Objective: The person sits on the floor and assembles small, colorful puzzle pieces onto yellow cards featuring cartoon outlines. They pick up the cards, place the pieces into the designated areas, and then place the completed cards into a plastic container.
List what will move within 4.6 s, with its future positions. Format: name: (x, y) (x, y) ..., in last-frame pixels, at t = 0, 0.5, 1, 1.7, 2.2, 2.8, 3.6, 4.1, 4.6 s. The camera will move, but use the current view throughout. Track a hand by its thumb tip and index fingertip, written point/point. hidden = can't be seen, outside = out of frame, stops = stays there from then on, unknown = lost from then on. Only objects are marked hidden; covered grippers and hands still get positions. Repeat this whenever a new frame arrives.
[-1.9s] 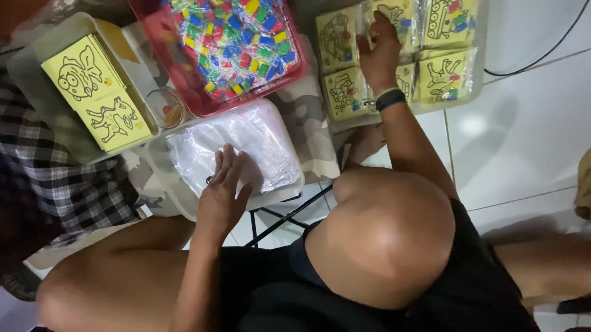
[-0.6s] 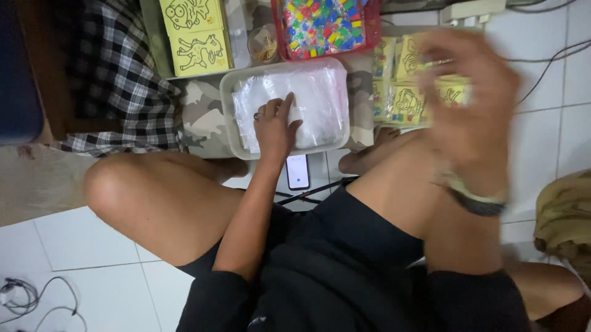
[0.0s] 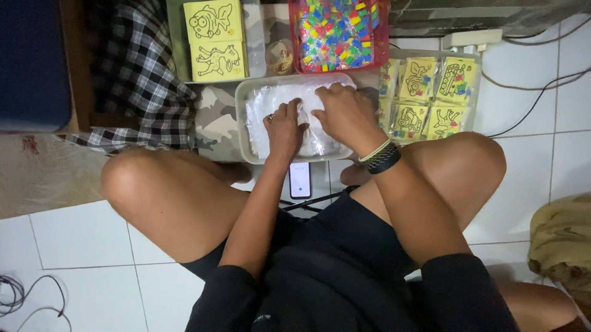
clear plastic bag: hidden (310, 102) (306, 97) (305, 89) (308, 90) (312, 97) (284, 101) (248, 90) (246, 93)
yellow card with fish drawing: (212, 21) (212, 21) (212, 21) (212, 21) (212, 21) (212, 21) (212, 21) (212, 21) outside
left hand: (306, 126)/(299, 100) (307, 113)/(296, 89) (298, 113)/(290, 97) (301, 106)/(298, 102) (302, 106)/(296, 99) (314, 113)/(315, 104) (280, 118)/(279, 108) (245, 113)/(245, 106) (244, 113)/(243, 107)
right hand: (319, 112)/(320, 95) (319, 106)/(323, 77) (320, 92)/(322, 62) (321, 99)/(323, 70) (315, 105)/(316, 87) (319, 96)/(321, 95) (241, 27)/(231, 16) (228, 19)/(223, 4) (224, 14)/(190, 10)

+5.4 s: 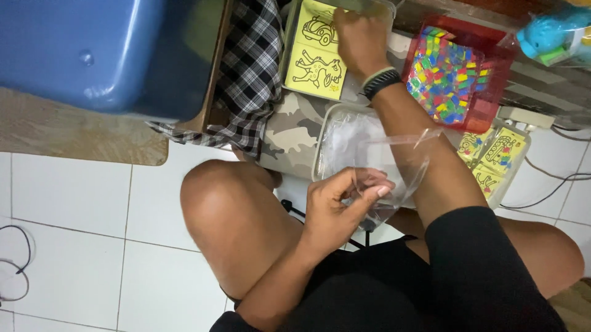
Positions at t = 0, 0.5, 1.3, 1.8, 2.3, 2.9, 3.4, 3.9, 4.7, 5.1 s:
clear plastic bag: (392, 172) (354, 146) (419, 125) (407, 125) (413, 122) (309, 73) (316, 77) (443, 139) (445, 154) (444, 153)
yellow card with fish drawing: (384, 57) (444, 95) (432, 147) (424, 142) (428, 148) (390, 64) (384, 72) (544, 130) (532, 138) (521, 136)
yellow card with grinning cartoon drawing: hidden hidden hidden (398, 128) (400, 127) (359, 52) (335, 43) stops
left hand: (383, 191)/(382, 180) (373, 178)/(370, 161) (426, 159)/(421, 166) (415, 150)/(405, 159) (411, 151)/(404, 154) (318, 123)/(324, 106) (319, 121)/(330, 107) (415, 158)/(421, 99) (432, 179)/(433, 150) (430, 181)/(435, 156)
right hand: (347, 28)/(344, 18) (452, 131)/(471, 99) (466, 158)/(484, 130) (444, 160)/(471, 148) (445, 159)/(451, 156) (392, 80)/(393, 78) (388, 89)/(385, 82) (537, 152)/outside (579, 162)/(578, 157) (572, 159)/(570, 150)

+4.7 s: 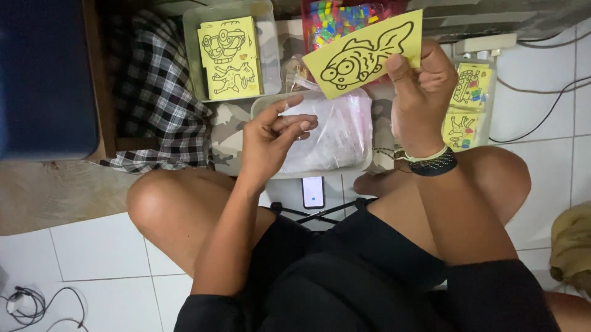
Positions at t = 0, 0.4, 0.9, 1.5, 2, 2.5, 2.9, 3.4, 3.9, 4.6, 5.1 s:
clear plastic bag: (309, 100) (305, 99) (303, 105) (312, 109) (315, 106) (311, 111) (318, 106) (318, 107) (316, 104) (261, 83) (266, 82)
yellow card with fish drawing: (364, 55) (353, 58) (342, 72) (313, 110) (318, 106) (304, 134) (309, 127) (308, 126) (301, 124) (262, 108) (264, 109)
left hand: (306, 126)/(301, 100) (303, 128)/(301, 105) (301, 127)/(300, 105) (304, 128)/(305, 120) (307, 128)/(310, 125) (303, 123)/(301, 123) (303, 132)/(305, 124) (301, 131)/(303, 125) (296, 128)/(296, 120) (259, 113)/(258, 103) (260, 115)/(260, 104)
right hand: (392, 61)/(398, 56) (383, 60)/(386, 53) (369, 71)/(370, 55) (341, 94)/(347, 89) (339, 87)/(341, 79) (315, 121)/(319, 110) (331, 109)/(331, 103) (333, 107)/(332, 104) (350, 92)/(357, 93) (351, 59)/(353, 57) (354, 50)/(351, 60)

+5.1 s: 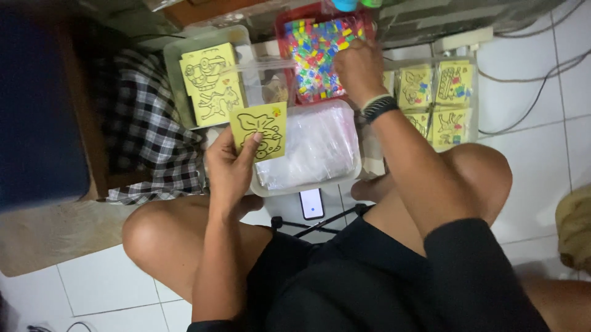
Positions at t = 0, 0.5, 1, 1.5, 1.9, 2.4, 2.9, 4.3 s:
clear plastic bag: (260, 106) (281, 104) (298, 112) (306, 119) (309, 125) (310, 121) (307, 121) (302, 118)
yellow card with fish drawing: (260, 132) (276, 126) (289, 129) (296, 132) (303, 137) (304, 137) (301, 138) (296, 136)
small packet of colorful pieces: hidden (351, 99) (326, 127) (329, 96) (316, 120) (309, 125) (306, 128) (300, 131)
left hand: (256, 138)/(256, 127) (271, 132)/(268, 120) (284, 135)/(285, 127) (287, 140)/(284, 130) (296, 145)/(293, 138) (303, 141)/(302, 134) (299, 141)/(299, 131) (296, 140)/(296, 131)
right hand: (341, 63)/(339, 73) (352, 95)/(352, 91) (324, 121)/(326, 122) (333, 92)/(335, 92) (324, 111)/(316, 99) (312, 110)/(315, 110) (313, 112)/(312, 113) (310, 116)/(308, 118)

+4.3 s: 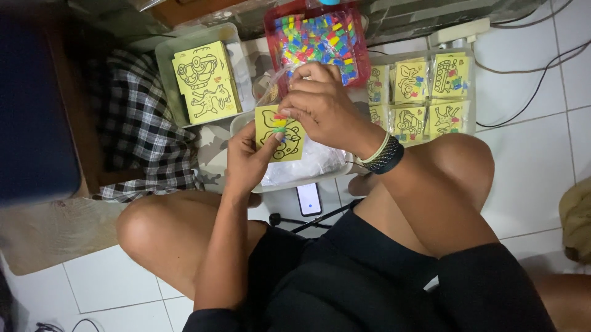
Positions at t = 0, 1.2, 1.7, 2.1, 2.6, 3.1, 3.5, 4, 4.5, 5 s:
clear plastic bag: (282, 114) (283, 113) (284, 110) (286, 99) (244, 85) (179, 80) (186, 76) (175, 68) (172, 67) (167, 70)
yellow card with fish drawing: (279, 133) (280, 131) (279, 128) (283, 121) (245, 107) (183, 100) (189, 103) (181, 98) (178, 98) (174, 101)
small packet of colorful pieces: (280, 127) (281, 125) (280, 123) (282, 123) (245, 110) (187, 104) (189, 105) (182, 101) (177, 101) (172, 104)
left hand: (279, 137)/(278, 128) (279, 136)/(279, 127) (282, 131)/(277, 130) (281, 126)/(282, 117) (244, 116)/(240, 102) (185, 107)/(181, 97) (187, 110)/(185, 97) (184, 101)/(184, 105) (178, 103)/(176, 104) (175, 103)/(170, 101)
right hand: (286, 113)/(285, 114) (290, 110)/(285, 110) (279, 109)/(282, 109) (297, 88)/(297, 87) (319, 72)/(317, 67) (275, 100)/(267, 102) (268, 98)/(270, 98) (254, 96)/(265, 105) (264, 102)/(264, 104) (254, 98)/(260, 98)

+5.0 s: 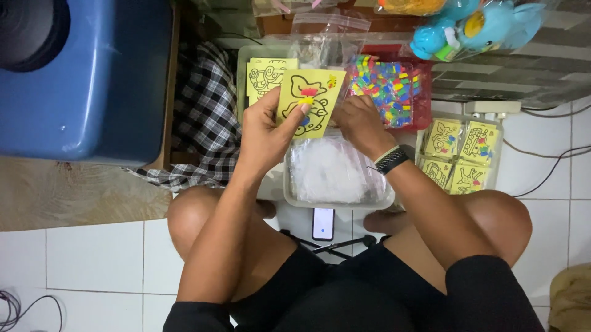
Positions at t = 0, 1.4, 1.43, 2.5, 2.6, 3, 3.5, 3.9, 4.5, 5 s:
clear plastic bag: (317, 76) (318, 75) (317, 75) (318, 76) (318, 76) (320, 77) (329, 65) (322, 69) (360, 103) (376, 117)
yellow card with fish drawing: (309, 103) (311, 101) (311, 101) (310, 101) (310, 101) (313, 101) (318, 88) (316, 86) (349, 118) (365, 132)
small packet of colorful pieces: (307, 105) (311, 104) (311, 104) (313, 104) (312, 104) (313, 105) (317, 90) (315, 88) (349, 118) (361, 134)
thin wooden stick: hidden hidden hidden hidden hidden hidden hidden (349, 105) (437, 76) (395, 109)
left hand: (310, 105)/(306, 102) (313, 105)/(312, 100) (314, 105)/(312, 101) (315, 105)/(312, 101) (316, 105)/(313, 101) (316, 106)/(312, 100) (319, 93)/(314, 90) (313, 91)/(312, 85) (342, 123)/(344, 115) (358, 136)/(357, 132)
right hand: (331, 117)/(334, 119) (339, 105)/(337, 98) (339, 105)/(336, 98) (338, 106)/(335, 107) (337, 107)/(334, 106) (336, 103)/(334, 103) (358, 102)/(350, 96) (359, 97)/(355, 92) (463, 68)/(494, 54) (410, 97)/(422, 82)

